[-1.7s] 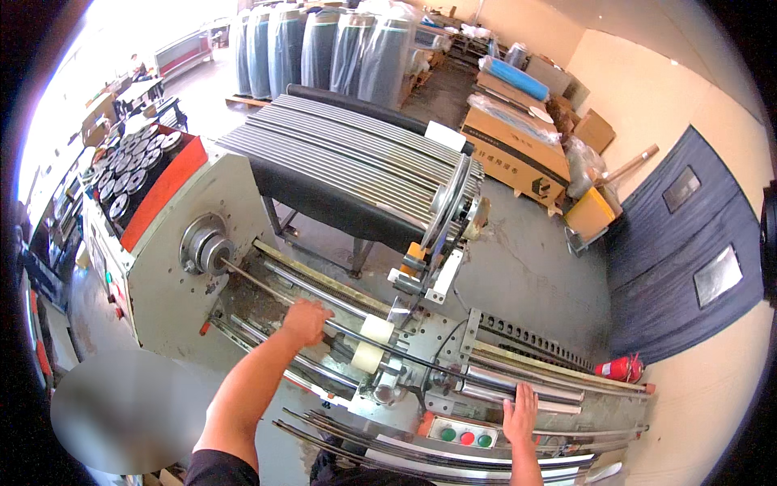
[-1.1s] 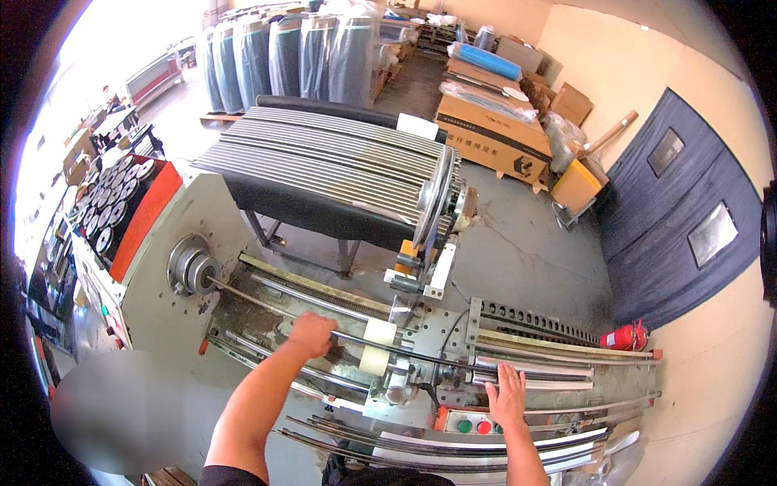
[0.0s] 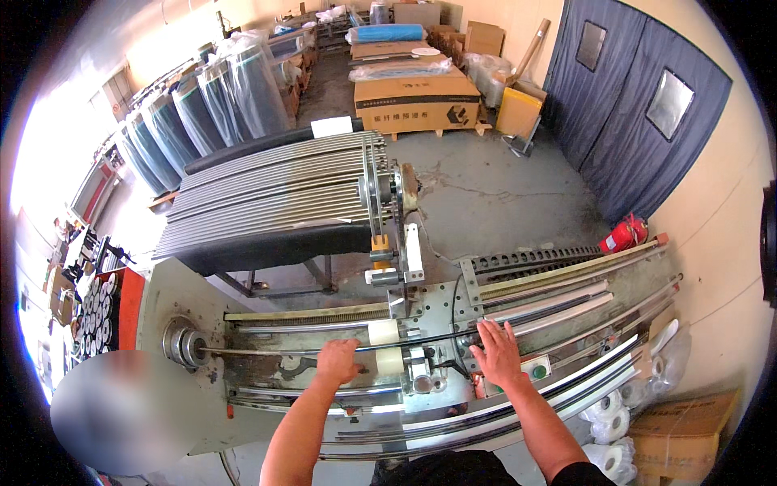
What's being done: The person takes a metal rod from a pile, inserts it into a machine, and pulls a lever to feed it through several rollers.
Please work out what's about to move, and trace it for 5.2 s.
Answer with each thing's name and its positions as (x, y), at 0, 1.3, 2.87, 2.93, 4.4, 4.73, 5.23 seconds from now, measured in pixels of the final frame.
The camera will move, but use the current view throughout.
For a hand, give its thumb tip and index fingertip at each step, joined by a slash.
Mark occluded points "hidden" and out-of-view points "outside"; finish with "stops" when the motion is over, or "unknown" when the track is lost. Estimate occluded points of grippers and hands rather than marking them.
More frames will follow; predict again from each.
long dark-wrapped metal rod: (395, 344) (391, 342) (384, 341) (383, 341) (370, 341) (367, 340) (352, 340)
left hand: (360, 367)/(356, 347) (367, 367)/(362, 341) (361, 365)/(360, 335) (350, 364)/(349, 336) (349, 364)/(346, 334) (279, 357)/(277, 335) (276, 357)/(272, 337)
right hand: (472, 348)/(481, 325) (443, 353)/(450, 332) (419, 353)/(434, 333) stops

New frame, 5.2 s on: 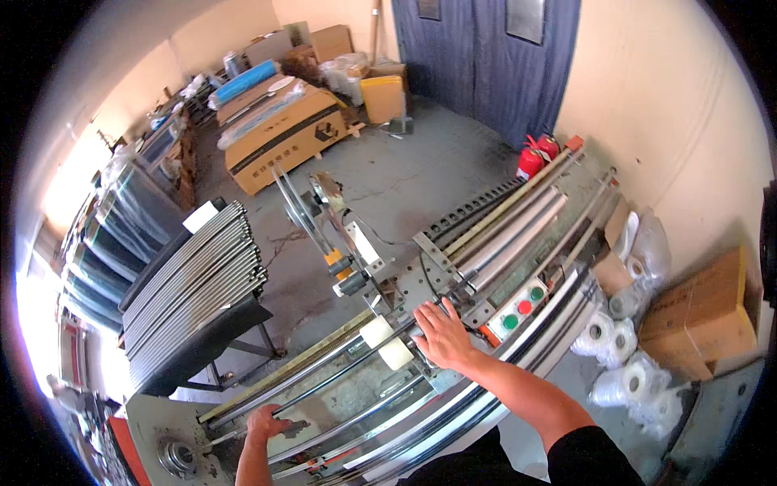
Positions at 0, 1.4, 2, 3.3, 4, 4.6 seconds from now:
long dark-wrapped metal rod: (352, 364) (352, 367) (347, 370) (335, 385) (319, 389) (311, 393)
left hand: (293, 424)/(278, 408) (321, 406)/(307, 393) (369, 380)/(351, 355) (310, 409)/(297, 392) (385, 370)/(368, 341) (396, 364)/(379, 336)
right hand: (416, 337)/(419, 310) (418, 343)/(416, 316) (419, 343)/(416, 317) (377, 305)/(390, 307) (379, 311)/(391, 302) (378, 297)/(381, 306)

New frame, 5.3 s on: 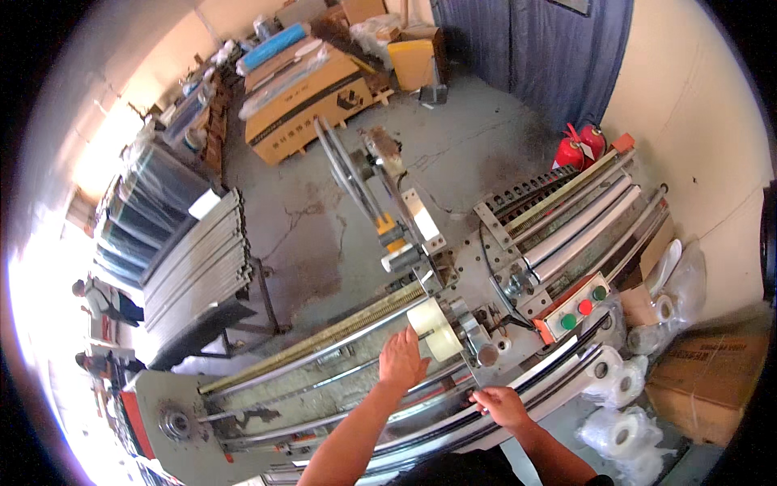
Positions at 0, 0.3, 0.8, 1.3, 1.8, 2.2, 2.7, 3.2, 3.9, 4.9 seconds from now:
long dark-wrapped metal rod: (316, 385) (317, 382) (332, 378) (327, 380) (327, 379) (329, 378) (323, 383) (321, 384) (318, 387) (326, 384)
small piece of white tape: hidden hidden hidden hidden (510, 359) (444, 353) (435, 346) (430, 319) (440, 329) (451, 365)
left hand: (427, 358)/(410, 332) (427, 358)/(411, 334) (429, 358)/(413, 336) (426, 340)/(402, 305) (431, 331)/(411, 306) (430, 332)/(418, 338) (433, 335)/(433, 337) (429, 337)/(428, 343) (431, 339)/(418, 341) (437, 340)/(437, 344)
right hand: (474, 393)/(470, 401) (496, 399)/(501, 396) (528, 350)/(519, 336) (509, 351)/(497, 338) (503, 371)/(521, 353) (443, 361)/(459, 346) (435, 357)/(451, 343) (439, 319)/(442, 317) (453, 303)/(448, 320) (445, 351)/(441, 357)

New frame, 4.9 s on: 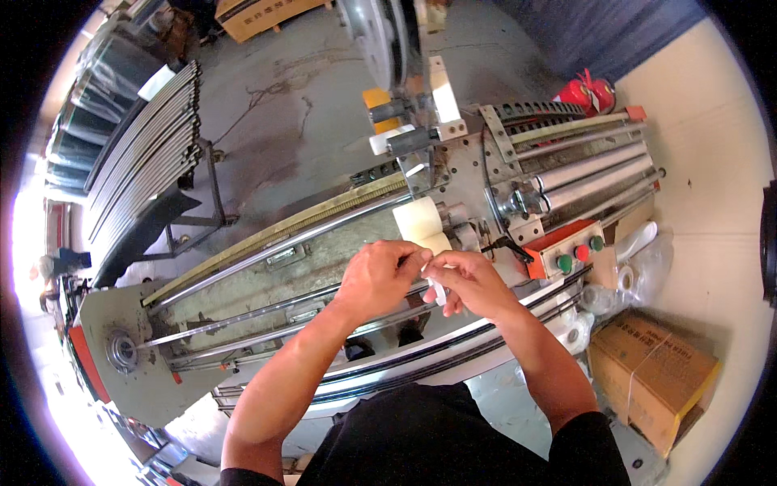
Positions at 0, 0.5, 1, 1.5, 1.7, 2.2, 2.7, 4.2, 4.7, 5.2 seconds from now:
long dark-wrapped metal rod: (279, 305) (286, 297) (292, 302) (294, 312) (294, 301) (291, 298) (394, 377) hidden hidden hidden
long dark metal rod with bare end: hidden hidden hidden hidden hidden hidden hidden (345, 386) (453, 366) (534, 228)
left hand: (426, 257)/(422, 260) (420, 253)/(411, 250) (422, 260)/(415, 254) (424, 277)/(418, 263) (325, 269)/(308, 241) (184, 325)/(188, 322) (365, 378)/(375, 379) (220, 402)/(226, 405) (236, 403)/(243, 403) (278, 336)/(286, 339)
right hand: (433, 272)/(425, 277) (459, 423)/(443, 416) (480, 283)/(480, 271) (359, 311)/(359, 288) (353, 286)/(350, 281) (433, 244)/(426, 249) (598, 280)/(591, 278) (325, 398)/(324, 387) (399, 395)/(396, 385) (524, 230)/(517, 220)

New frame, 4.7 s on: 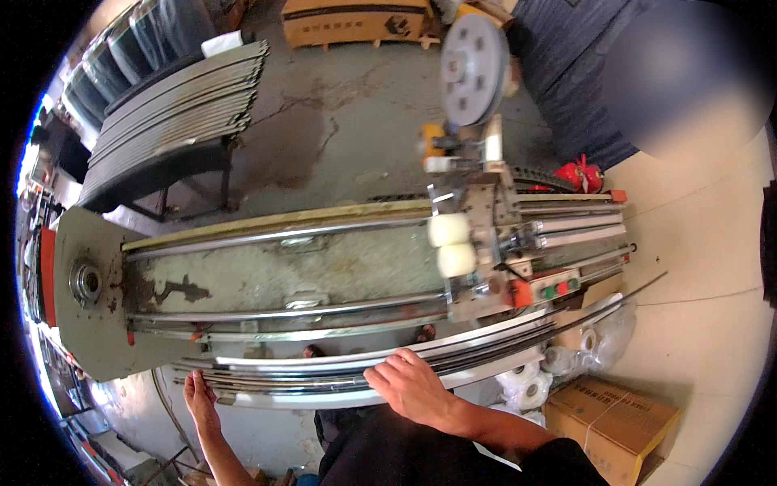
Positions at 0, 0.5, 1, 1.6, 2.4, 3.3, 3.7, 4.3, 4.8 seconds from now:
long dark metal rod with bare end: (425, 375) (516, 263) (510, 237) (514, 240) (514, 250) (520, 257) (519, 256) (516, 242) (518, 241)
clear film strip: hidden hidden hidden hidden hidden (427, 221) (448, 207) (452, 210) (456, 205)
left hand: (193, 372)/(200, 375) (270, 303)/(276, 309) (297, 252)/(292, 253) (494, 80)/(482, 84) (396, 162)/(400, 163) (436, 283)/(434, 283) (460, 250)/(439, 244) (481, 269)/(455, 248) (476, 263)/(466, 248)
right hand: (374, 385)/(372, 375) (508, 258)/(504, 249) (501, 245)/(498, 234) (498, 251)/(499, 239) (501, 261)/(500, 247) (506, 270)/(506, 256) (506, 268)/(505, 255) (504, 253)/(503, 240) (507, 251)/(505, 236)

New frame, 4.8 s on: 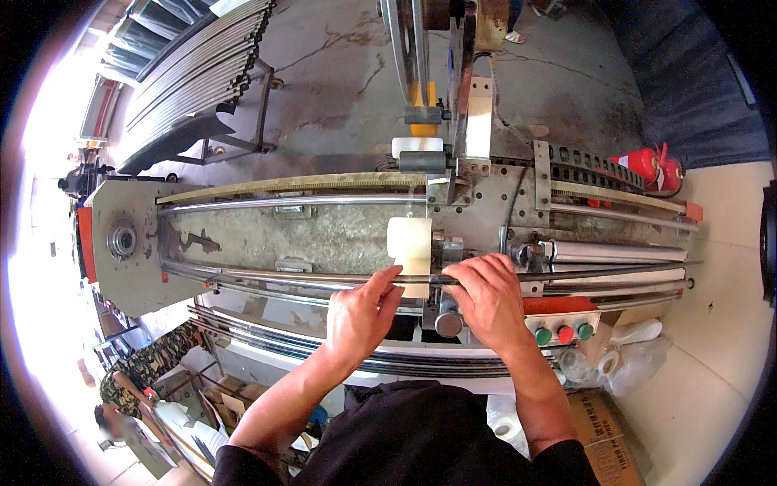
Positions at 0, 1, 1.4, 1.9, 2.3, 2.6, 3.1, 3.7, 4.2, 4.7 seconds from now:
long dark metal rod with bare end: (474, 279) (474, 284) (469, 272) (479, 264) (503, 257) (496, 256) (472, 253) (379, 250) (272, 247) (203, 242)
left hand: (398, 292)/(395, 269) (391, 293)/(396, 236) (378, 275)/(371, 258) (402, 290)/(403, 245) (408, 295)/(412, 250) (414, 291)/(420, 247) (412, 292)/(419, 247) (331, 282)/(328, 240) (263, 267)/(261, 238) (190, 261)/(183, 236)
right hand: (449, 289)/(450, 271) (453, 291)/(455, 276) (459, 279)/(465, 264) (476, 270)/(477, 258) (535, 321)/(560, 299) (569, 349)/(587, 327) (454, 362)/(452, 348) (348, 364)/(344, 355) (255, 350)/(252, 340) (199, 334)/(199, 325)

